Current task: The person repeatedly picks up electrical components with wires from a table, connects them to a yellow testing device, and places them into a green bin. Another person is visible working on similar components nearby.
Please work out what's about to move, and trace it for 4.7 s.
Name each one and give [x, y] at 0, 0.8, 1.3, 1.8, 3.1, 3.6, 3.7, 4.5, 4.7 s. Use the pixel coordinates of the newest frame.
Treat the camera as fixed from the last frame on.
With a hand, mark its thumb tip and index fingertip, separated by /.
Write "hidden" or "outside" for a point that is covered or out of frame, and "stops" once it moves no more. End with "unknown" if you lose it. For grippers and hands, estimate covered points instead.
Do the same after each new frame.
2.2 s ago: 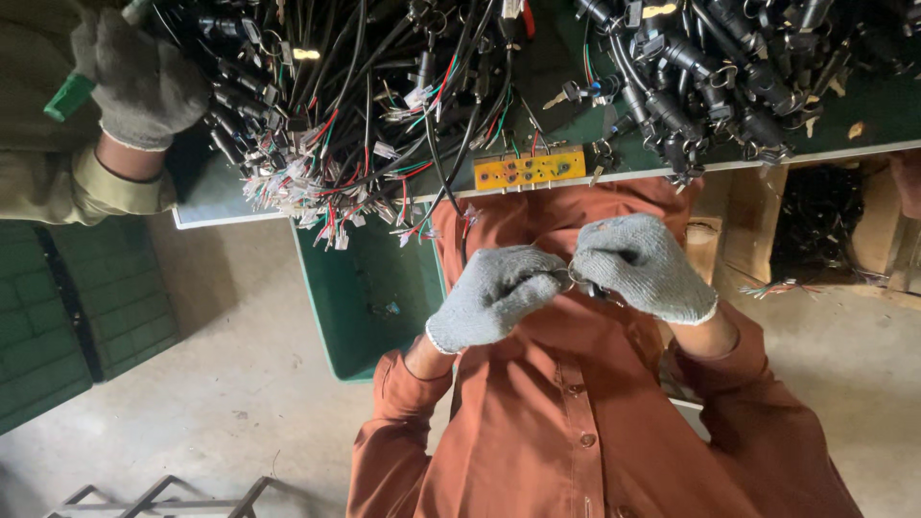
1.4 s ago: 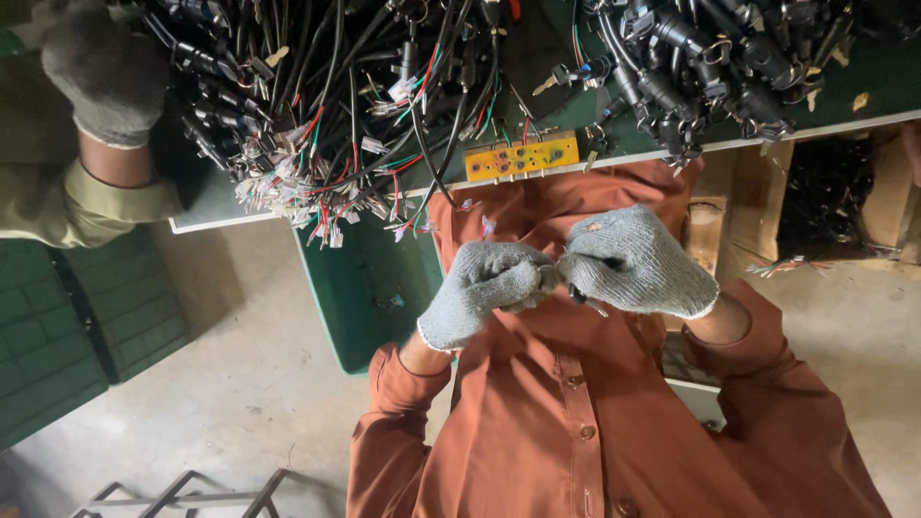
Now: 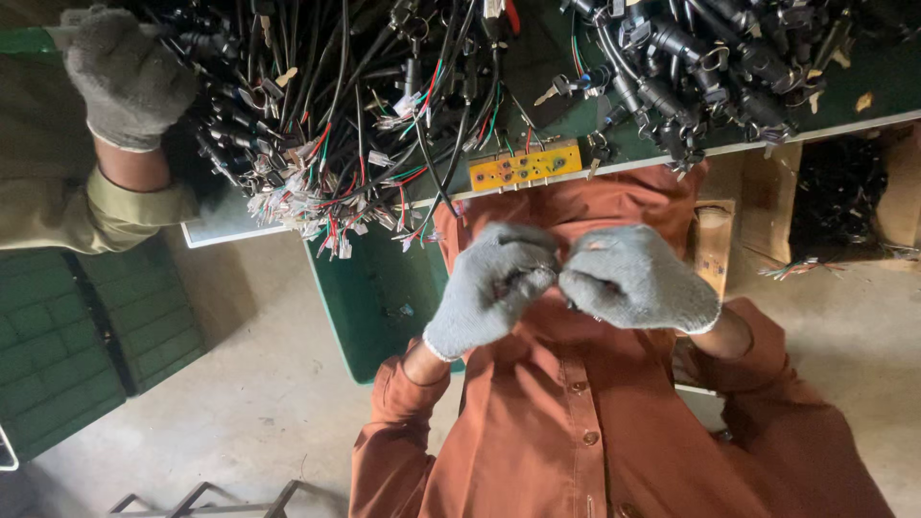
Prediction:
black ignition switch with cable and keys: [553, 276] [560, 272] [558, 260] [525, 284] [527, 216] [564, 228] [555, 236] [541, 225] [536, 216]
left hand: [546, 280]/[549, 269] [550, 284]/[558, 275] [560, 280]/[557, 263] [489, 294]/[500, 293] [480, 212]/[488, 216] [550, 241]/[557, 211] [550, 227]/[554, 212] [531, 207]/[529, 211] [531, 199]/[525, 208]
right hand: [565, 279]/[576, 279] [576, 256]/[578, 254] [566, 243]/[581, 249] [638, 189]/[628, 214] [659, 254]/[635, 211] [551, 233]/[553, 227] [541, 229]/[543, 223] [551, 205]/[544, 217] [547, 199]/[547, 203]

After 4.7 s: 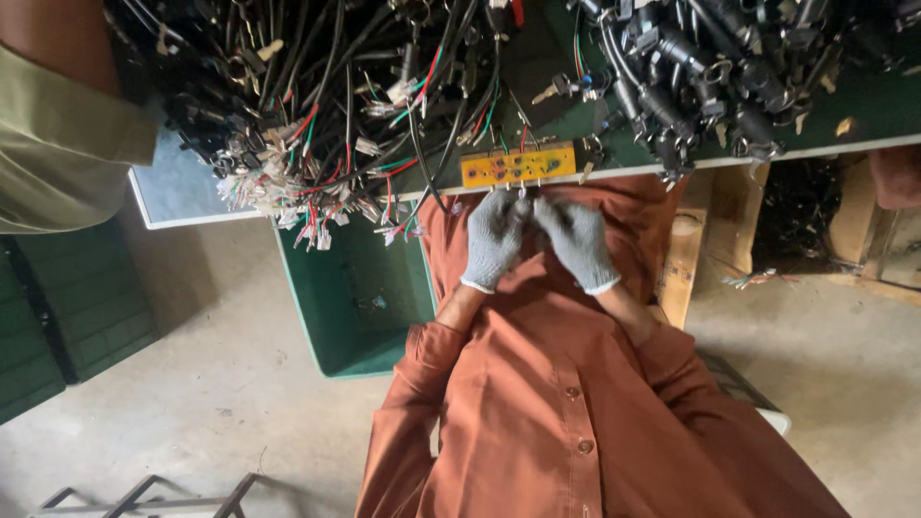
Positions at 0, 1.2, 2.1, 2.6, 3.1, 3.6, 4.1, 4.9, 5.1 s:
black ignition switch with cable and keys: [530, 216] [519, 206] [513, 206] [518, 205] [517, 208] [519, 207] [580, 206] [509, 241] [528, 235]
left hand: [526, 198]/[519, 206] [514, 197]/[506, 208] [496, 200]/[490, 206] [496, 199]/[495, 199] [498, 194]/[495, 203] [497, 186]/[495, 199] [539, 185]/[502, 187] [523, 241]/[516, 216] [539, 238]/[543, 217]
right hand: [542, 199]/[540, 203] [521, 187]/[523, 193] [520, 190]/[522, 202] [540, 186]/[538, 191] [536, 187]/[535, 191] [533, 201]/[537, 203] [616, 209]/[619, 199] [567, 246]/[585, 225] [577, 216]/[573, 204]

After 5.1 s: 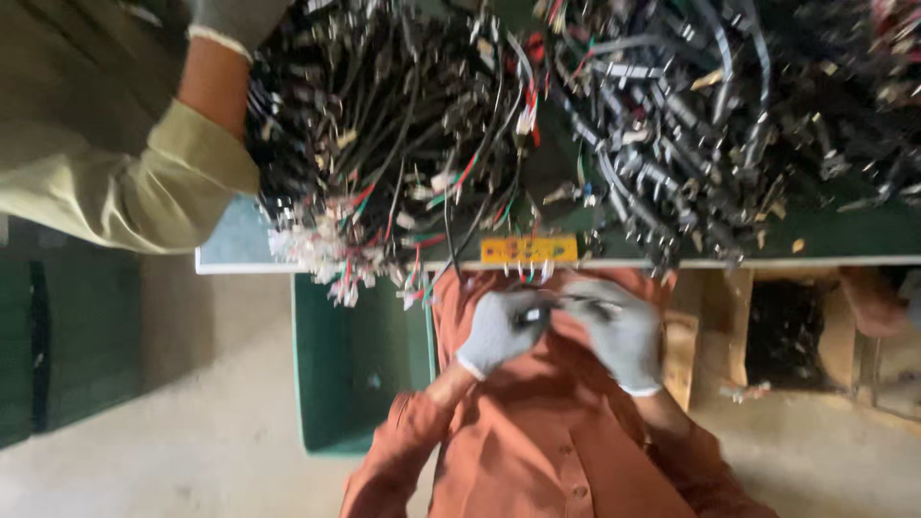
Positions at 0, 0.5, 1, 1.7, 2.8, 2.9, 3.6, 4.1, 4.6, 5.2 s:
black ignition switch with cable and keys: [535, 312] [554, 320] [553, 339] [543, 334] [577, 308] [626, 362] [733, 88] [759, 147] stops
left hand: [545, 318]/[549, 299] [541, 319]/[551, 305] [534, 335]/[539, 314] [538, 275]/[528, 268] [549, 361]/[558, 306] [524, 357]/[562, 320] [546, 320]/[548, 297] [534, 294]/[534, 290] [537, 290]/[536, 275] [527, 310]/[541, 284]
right hand: [579, 298]/[576, 287] [574, 328]/[557, 319] [565, 345]/[557, 336] [561, 343]/[553, 330] [600, 303]/[595, 316] [674, 363]/[657, 367] [701, 88]/[726, 93] [547, 313]/[535, 292] [557, 272]/[544, 265] [552, 305]/[550, 290]

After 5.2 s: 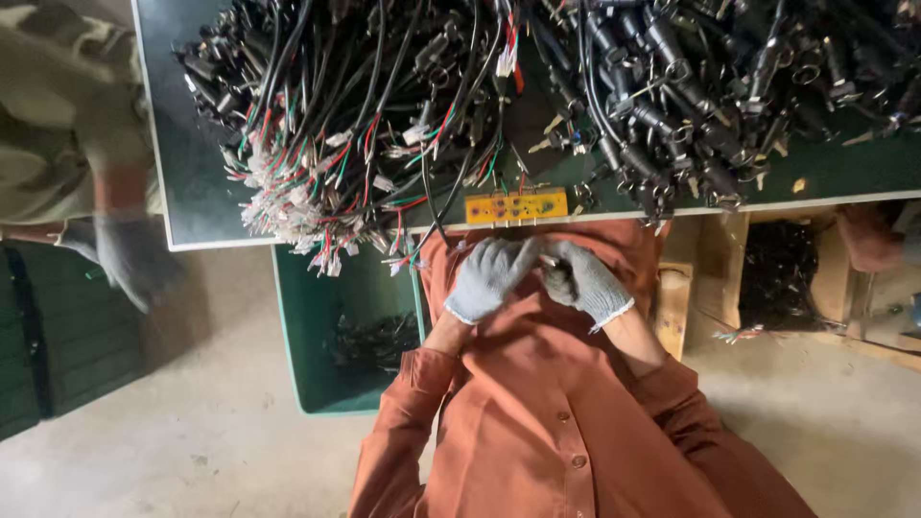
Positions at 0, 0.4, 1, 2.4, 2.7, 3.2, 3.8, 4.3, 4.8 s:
black ignition switch with cable and keys: [553, 265] [531, 245] [526, 248] [527, 242] [516, 242] [513, 243] [529, 257] [532, 323] [503, 275]
left hand: [517, 267]/[530, 240] [523, 243]/[529, 238] [523, 241]/[521, 246] [513, 252]/[507, 243] [501, 228]/[506, 238] [502, 230]/[500, 242] [530, 234]/[505, 239] [524, 243]/[495, 235] [512, 276]/[514, 270]
right hand: [543, 260]/[540, 245] [542, 242]/[537, 224] [532, 232]/[532, 236] [520, 229]/[517, 233] [505, 233]/[504, 234] [506, 228]/[507, 228] [537, 252]/[538, 241] [563, 323]/[563, 313] [582, 296]/[578, 290]

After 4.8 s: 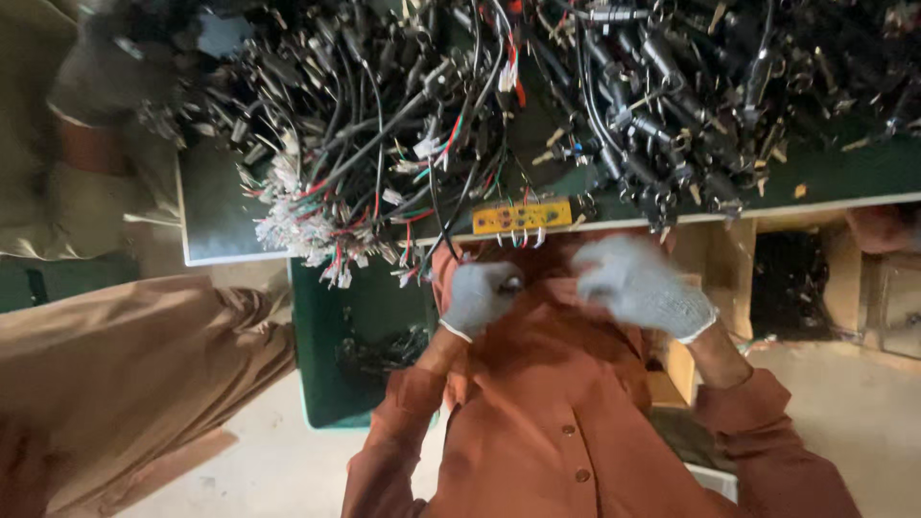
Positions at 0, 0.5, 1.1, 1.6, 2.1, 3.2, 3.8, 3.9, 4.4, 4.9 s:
black ignition switch with cable and keys: [509, 285] [529, 284] [534, 299] [529, 297] [546, 295] [543, 291] [524, 280] [528, 278] [526, 279] [529, 291]
left hand: [518, 285]/[521, 279] [531, 286]/[532, 275] [520, 244]/[509, 241] [504, 241]/[496, 244] [540, 299]/[521, 262] [558, 313]/[545, 275] [495, 267]/[499, 264] [509, 279]/[507, 272] [525, 293]/[525, 284] [540, 298]/[540, 291]
right hand: [587, 303]/[584, 297] [562, 284]/[555, 270] [559, 298]/[549, 287] [549, 298]/[541, 290] [551, 299]/[545, 285] [564, 268]/[557, 275] [540, 288]/[547, 267] [546, 283]/[559, 274] [547, 282]/[544, 271] [557, 292]/[550, 279]

